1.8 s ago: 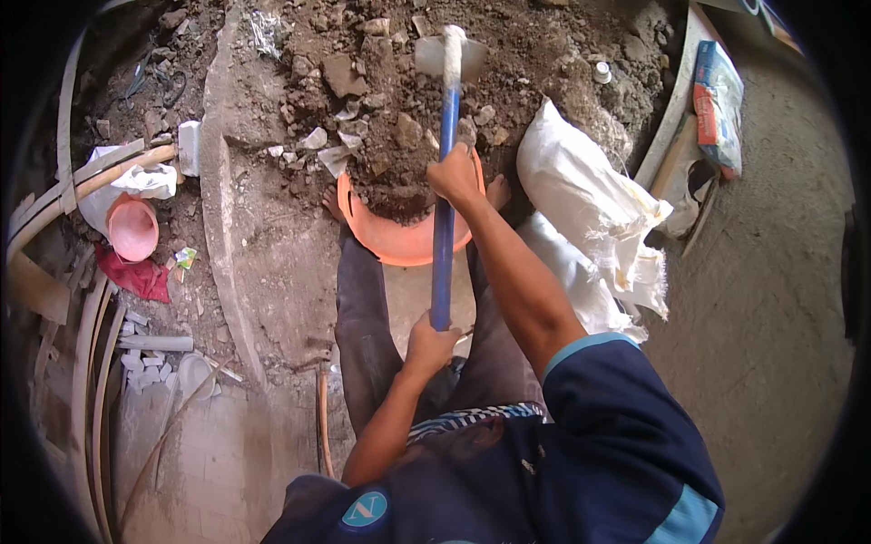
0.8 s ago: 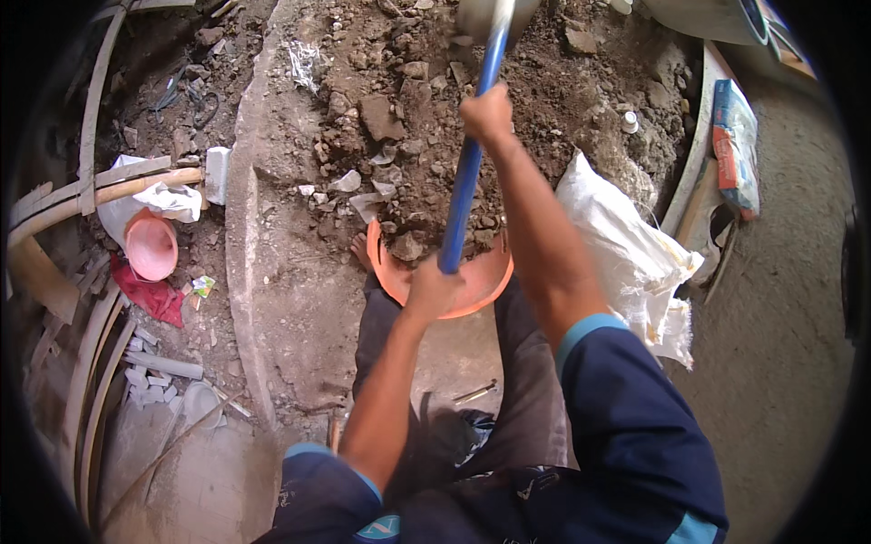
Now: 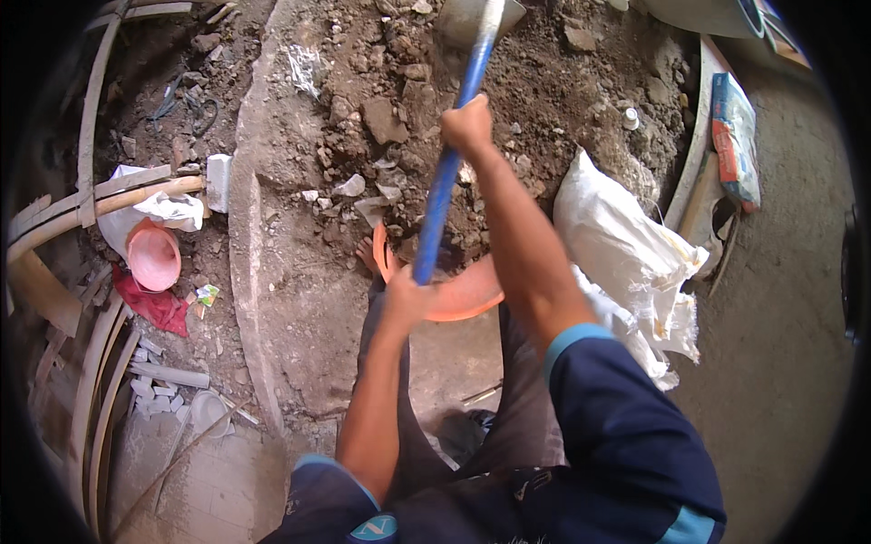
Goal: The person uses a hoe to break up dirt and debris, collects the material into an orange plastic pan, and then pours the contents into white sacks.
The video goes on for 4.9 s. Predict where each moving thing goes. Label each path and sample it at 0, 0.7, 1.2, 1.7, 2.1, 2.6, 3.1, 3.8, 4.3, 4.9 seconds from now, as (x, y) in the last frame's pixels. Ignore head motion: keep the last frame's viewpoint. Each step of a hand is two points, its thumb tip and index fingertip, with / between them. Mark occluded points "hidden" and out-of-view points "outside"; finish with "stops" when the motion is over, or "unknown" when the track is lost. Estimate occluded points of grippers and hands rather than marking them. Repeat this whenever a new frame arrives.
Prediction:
hoe with blue handle: (472, 82) (543, 156) (452, 218) (493, 100) (492, 222) (462, 141) (516, 130) (467, 253) (467, 159) (536, 123)
left hand: (429, 281)/(424, 275) (471, 371)/(459, 361) (441, 424)/(433, 417) (456, 300)/(447, 289) (465, 428)/(457, 418) (441, 362)/(433, 359) (474, 355)/(464, 345) (496, 446)/(492, 441) (449, 369)/(441, 361) (452, 332)/(445, 321)
right hand: (452, 113)/(469, 106) (514, 220)/(531, 201) (433, 269)/(447, 255) (471, 134)/(487, 127) (470, 285)/(482, 266) (442, 182)/(457, 171) (493, 178)/(509, 162) (462, 305)/(474, 286) (453, 194)/(467, 184) (499, 159)/(517, 146)

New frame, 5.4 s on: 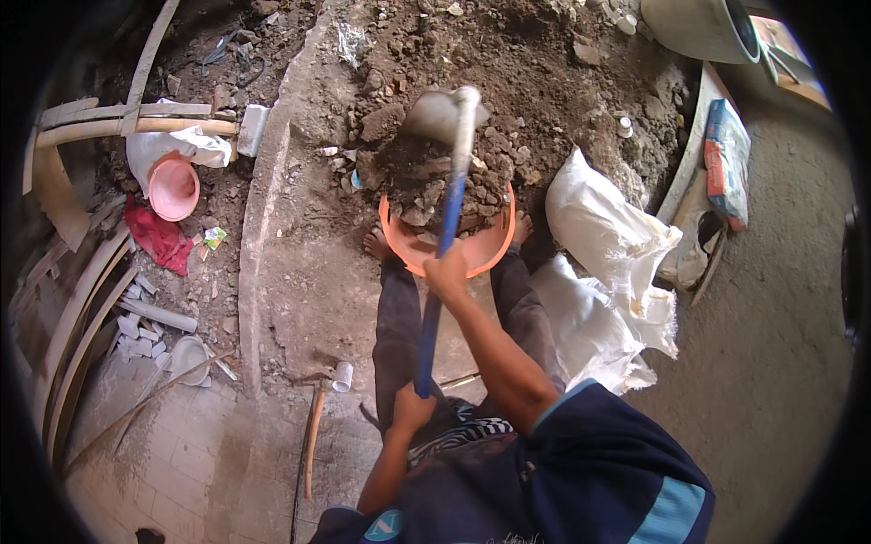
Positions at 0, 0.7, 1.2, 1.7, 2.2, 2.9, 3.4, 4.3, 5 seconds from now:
hoe with blue handle: (452, 211) (461, 215) (468, 108) (461, 219) (465, 137) (448, 244) (533, 170) (448, 170) (437, 267)
left hand: (433, 395)/(427, 389) (448, 397)/(443, 390) (426, 281)/(420, 275) (439, 414)/(431, 410) (458, 310)/(447, 303) (423, 435)/(418, 430) (454, 346)/(448, 333) (453, 362)/(445, 356) (382, 459)/(377, 455)
right hand: (432, 252)/(446, 240) (449, 254)/(457, 242) (452, 134)/(465, 131) (437, 264)/(449, 247) (457, 157)/(468, 155) (430, 294)/(441, 285) (504, 211)/(519, 200) (440, 207)/(459, 197) (404, 326)/(423, 311)

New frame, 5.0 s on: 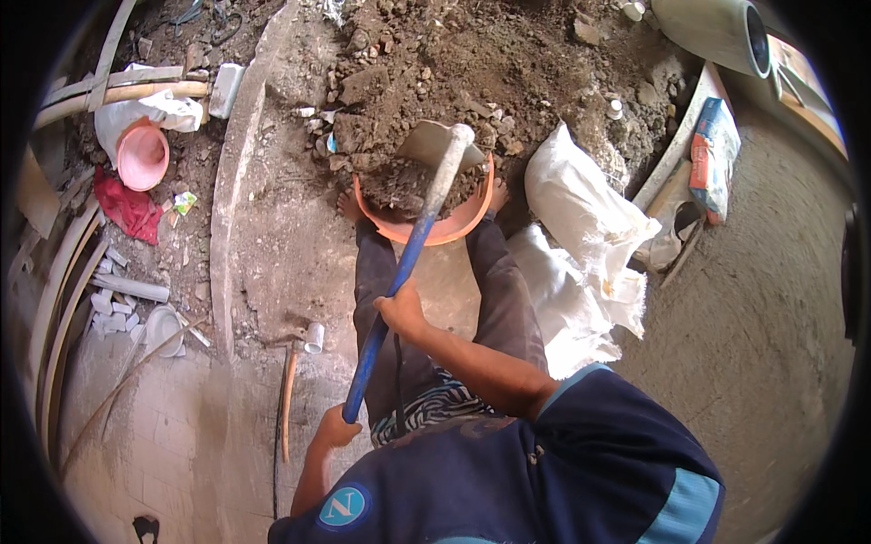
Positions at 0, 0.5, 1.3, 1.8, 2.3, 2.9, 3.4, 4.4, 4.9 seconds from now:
hoe with blue handle: (419, 237) (477, 81) (448, 142) (461, 157) (450, 219) (392, 102) (445, 224) (487, 174) (472, 168)
left hand: (357, 424)/(352, 420) (442, 257)/(433, 249) (444, 336)/(438, 330) (410, 337)/(401, 327) (403, 412)/(397, 400) (467, 286)/(451, 282) (476, 401)/(464, 398) (470, 344)/(463, 338) (460, 339)/(450, 336)
right hand: (382, 294)/(402, 280) (457, 112)/(476, 107) (430, 183)/(447, 176) (433, 193)/(453, 189) (422, 268)/(438, 256) (391, 161)/(397, 156) (433, 283)/(438, 282) (469, 211)/(471, 211) (456, 206)/(459, 207)

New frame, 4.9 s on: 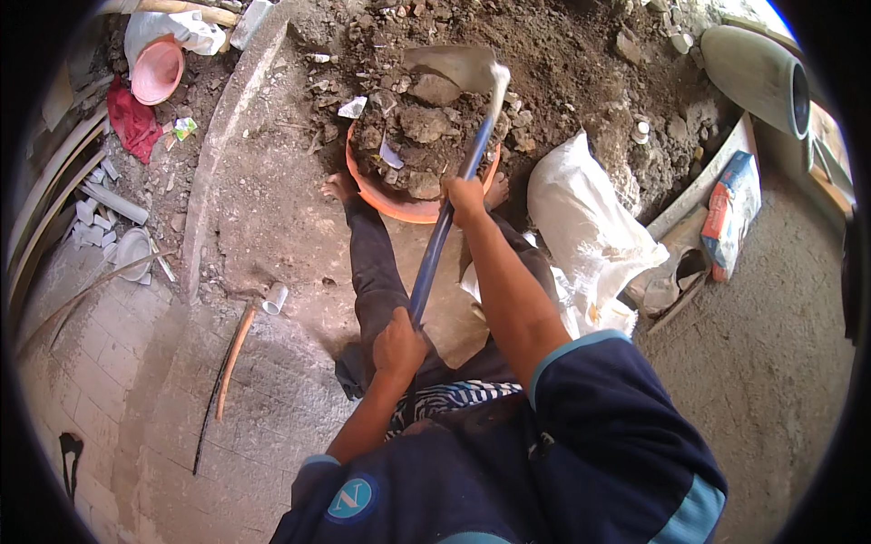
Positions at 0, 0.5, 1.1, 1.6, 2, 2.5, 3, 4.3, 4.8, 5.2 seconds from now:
hoe with blue handle: (475, 152) (470, 156) (438, 256) (511, 102) outside (572, 35) stops
left hand: (413, 328)/(402, 322) (398, 325)/(386, 317) (359, 429)/(348, 421) (436, 283)/(419, 267) outside (467, 237)/(462, 193) (267, 236)/(265, 216) (353, 318)/(350, 301) (323, 312)/(313, 297) (292, 314)/(286, 301)
right hand: (445, 182)/(448, 185) (436, 185)/(439, 184) (398, 294)/(400, 296) (489, 129)/(497, 134) (529, 304)/(539, 299) (518, 338)/(515, 331) (447, 367)/(449, 371) (463, 384)/(461, 387) (493, 378)/(491, 372) (439, 387)/(437, 388)

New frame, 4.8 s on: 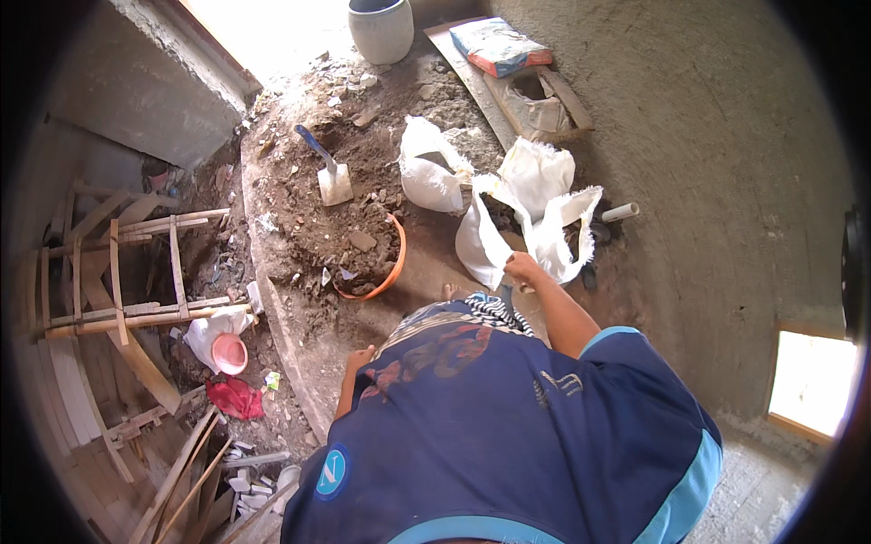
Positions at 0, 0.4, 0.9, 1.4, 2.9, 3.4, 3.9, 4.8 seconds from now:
left hand: (376, 349)/(371, 353) (368, 374)/(366, 376) (354, 404)/(351, 405) (338, 342)/(337, 339) (425, 374)/(410, 374) (411, 372)/(401, 368) (418, 388)/(408, 385) (430, 387)/(422, 387)
right hand: (506, 269)/(507, 271) (496, 321)/(502, 326) (489, 360)/(491, 357) (512, 399)/(511, 398) (562, 377)/(564, 382) (561, 363)/(561, 364) (566, 370)/(564, 371) (574, 365)/(576, 361)

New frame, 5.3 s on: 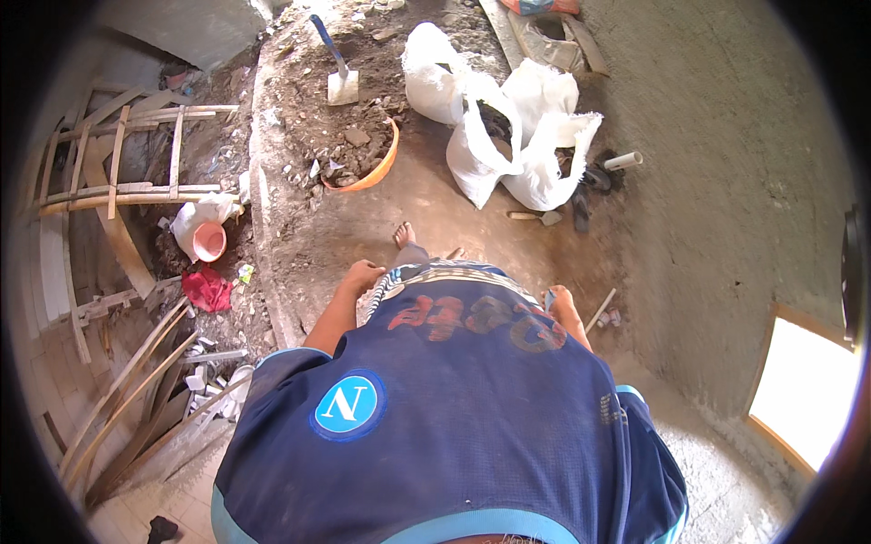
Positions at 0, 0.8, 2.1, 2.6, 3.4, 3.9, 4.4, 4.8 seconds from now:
left hand: (385, 270)/(377, 273) (376, 329)/(365, 293) (351, 247)/(324, 234) (351, 124)/(343, 128) (412, 76)/(407, 81) (390, 78)/(401, 85) (418, 72)/(410, 62) (401, 57)/(408, 60)
right hand: (547, 290)/(545, 288) (545, 325)/(550, 327) (498, 203)/(505, 198) (453, 149)/(470, 146) (447, 80)/(456, 73) (468, 62)/(469, 74) (436, 68)/(446, 81) (442, 110)/(440, 109)

